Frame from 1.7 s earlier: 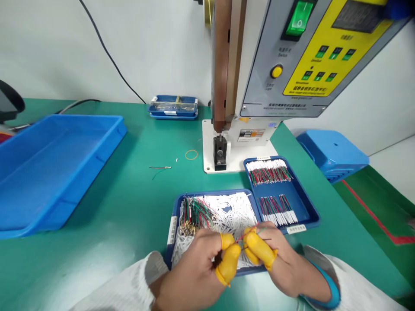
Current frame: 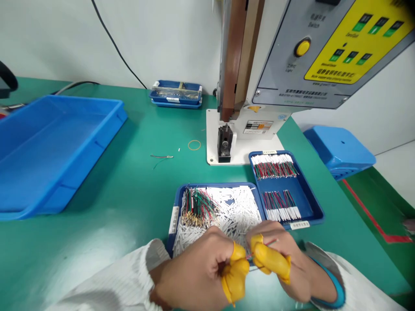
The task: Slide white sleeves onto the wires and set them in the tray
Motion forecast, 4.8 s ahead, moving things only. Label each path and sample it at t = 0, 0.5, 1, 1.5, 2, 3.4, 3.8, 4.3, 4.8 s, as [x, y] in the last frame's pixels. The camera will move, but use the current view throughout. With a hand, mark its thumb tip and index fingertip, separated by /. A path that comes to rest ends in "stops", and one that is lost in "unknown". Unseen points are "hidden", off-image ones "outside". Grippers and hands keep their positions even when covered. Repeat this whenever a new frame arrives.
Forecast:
red, green and black wire assembly: [250, 259] [237, 217] [231, 200] [225, 200] [232, 204] [234, 211] stops
white sleeve: hidden hidden hidden [246, 193] [256, 195] [262, 197] [259, 201] stops
left hand: [232, 281]/[220, 279] [226, 234]/[232, 252] [225, 223]/[232, 231] [222, 210]/[227, 223] [227, 216]/[229, 230] [238, 224]/[234, 223] stops
right hand: [269, 260]/[277, 276] [253, 204]/[240, 195] [245, 201]/[243, 204] [249, 202]/[244, 191] [252, 203]/[257, 188] [261, 205]/[272, 189] [258, 205]/[268, 191] stops

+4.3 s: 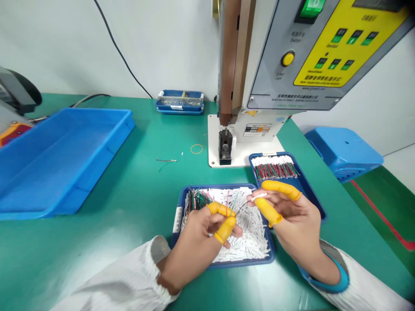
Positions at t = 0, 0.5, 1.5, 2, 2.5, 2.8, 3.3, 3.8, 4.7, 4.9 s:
red, green and black wire assembly: [235, 212] [236, 212] [236, 214] [239, 217] [239, 218] [239, 218] [240, 216] [242, 220] [241, 216] [238, 212]
white sleeve: [257, 198] [257, 199] [250, 205] [255, 213] [256, 214] [254, 214] [255, 215] [260, 222] [257, 217] [254, 210]
white sleeve: hidden hidden [251, 193] [259, 194] [258, 193] [258, 195] [249, 204] [251, 209] [237, 212] [233, 208]
left hand: [239, 222]/[235, 224] [238, 223]/[235, 223] [238, 223]/[235, 227] [241, 227]/[238, 231] [240, 229]/[238, 232] [240, 227]/[238, 232] [240, 227]/[242, 231] [242, 232]/[242, 239] [240, 229]/[241, 234] [236, 223]/[238, 225]
right hand: [256, 204]/[266, 188] [257, 205]/[266, 190] [252, 202]/[255, 188] [257, 205]/[264, 188] [257, 203]/[263, 188] [256, 205]/[262, 188] [259, 201]/[259, 189] [257, 205]/[260, 193] [255, 204]/[255, 192] [263, 194]/[260, 185]

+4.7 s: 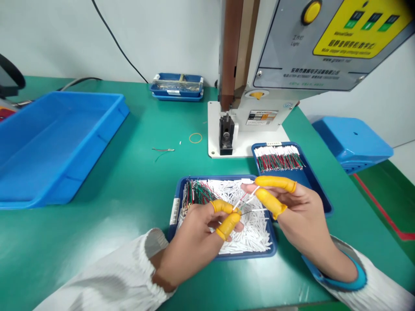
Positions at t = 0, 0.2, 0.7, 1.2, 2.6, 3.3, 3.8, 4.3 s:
white sleeve: [259, 210] [256, 203] [259, 205] [241, 207] [240, 216] stops
white sleeve: [237, 205] [233, 200] [234, 201] [235, 203] [239, 214] stops
white sleeve: [254, 192] [262, 185] [240, 204] [238, 206] [239, 215] stops
left hand: [240, 222]/[241, 227] [236, 216]/[238, 218] [239, 222]/[240, 225] [237, 217]/[236, 222] [233, 225]/[237, 224] [220, 231]/[233, 229] [229, 228]/[238, 224] [228, 225]/[242, 216]
right hand: [257, 197]/[258, 184] [267, 186]/[264, 176] [245, 214]/[242, 197] [242, 214]/[242, 205] [240, 222]/[243, 216] [238, 222]/[239, 213] [247, 213]/[248, 214] [247, 217]/[242, 210]

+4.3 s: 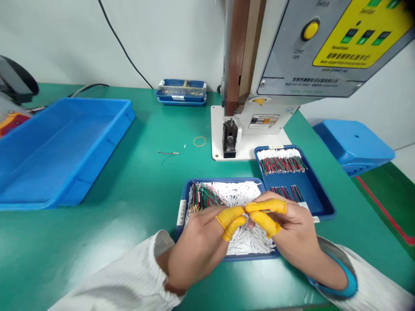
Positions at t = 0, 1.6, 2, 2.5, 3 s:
red, green and black wire assembly: [248, 213] [305, 196] hidden hidden hidden
white sleeve: [246, 215] [307, 205] hidden hidden hidden
white sleeve: [246, 214] [305, 205] hidden hidden hidden
white sleeve: [246, 215] [306, 205] hidden hidden hidden
left hand: [234, 225]/[247, 216] [199, 185]/[207, 169] [189, 190]/[202, 174] [198, 185]/[205, 175] [224, 212]/[209, 232]
right hand: [252, 217]/[248, 210] [304, 193]/[303, 186] [240, 196]/[236, 183] [221, 199]/[223, 185] [235, 186]/[238, 173]

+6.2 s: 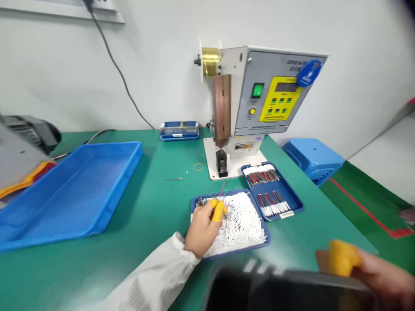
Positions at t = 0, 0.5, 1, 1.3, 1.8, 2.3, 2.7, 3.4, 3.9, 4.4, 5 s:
red, green and black wire assembly: [222, 193] [228, 199] [228, 211] hidden hidden hidden hidden hidden hidden hidden hidden
left hand: [221, 211]/[225, 218] [228, 211]/[229, 217] [231, 219]/[224, 225] [233, 219]/[220, 227] outside outside outside outside outside unknown

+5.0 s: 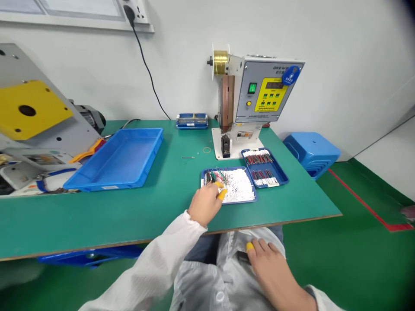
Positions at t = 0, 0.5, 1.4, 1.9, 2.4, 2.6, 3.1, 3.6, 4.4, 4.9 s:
red, green and black wire assembly: hidden hidden [227, 170] [229, 177] [228, 178] [227, 175] [234, 184] [240, 190] [217, 163] [220, 165]
black smartphone: [244, 257] [249, 268] hidden hidden hidden hidden hidden hidden hidden hidden
left hand: [225, 195]/[221, 198] [229, 181]/[229, 181] [230, 175]/[230, 184] [230, 184]/[230, 197] [230, 179]/[224, 200] [225, 175]/[215, 193] [230, 185]/[220, 202] [237, 187]/[228, 204] [224, 169]/[223, 182] [224, 170]/[222, 184]

